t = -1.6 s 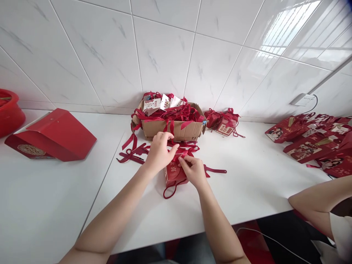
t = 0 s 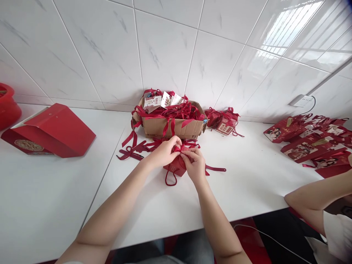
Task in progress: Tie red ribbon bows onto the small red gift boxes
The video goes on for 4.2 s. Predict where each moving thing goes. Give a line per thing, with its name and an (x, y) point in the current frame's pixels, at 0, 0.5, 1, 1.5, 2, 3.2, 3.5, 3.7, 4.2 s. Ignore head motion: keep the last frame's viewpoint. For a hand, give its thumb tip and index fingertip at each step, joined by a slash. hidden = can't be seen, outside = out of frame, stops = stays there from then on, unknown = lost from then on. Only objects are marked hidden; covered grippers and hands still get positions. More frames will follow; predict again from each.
left hand: (179, 152)/(180, 148) (180, 152)/(184, 149) (182, 153)/(183, 146) (182, 153)/(184, 146) (180, 156)/(181, 157) (176, 153)/(179, 155) (176, 153)/(179, 155) (176, 153)/(179, 156) (175, 153)/(176, 155)
right hand: (183, 154)/(180, 152) (185, 152)/(183, 152) (185, 153)/(183, 154) (185, 152)/(182, 157) (182, 153)/(180, 156) (199, 174)/(195, 175) (199, 147)/(193, 149) (184, 148)/(181, 149) (184, 152)/(181, 150)

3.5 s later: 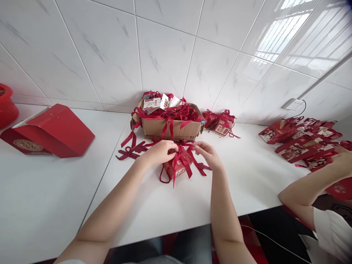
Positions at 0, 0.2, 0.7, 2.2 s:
left hand: (175, 153)/(177, 155) (174, 153)/(177, 156) (174, 152)/(174, 155) (171, 153)/(170, 155)
right hand: (196, 147)/(191, 149) (182, 148)/(179, 149) (182, 151)/(180, 149) (190, 159)/(177, 159)

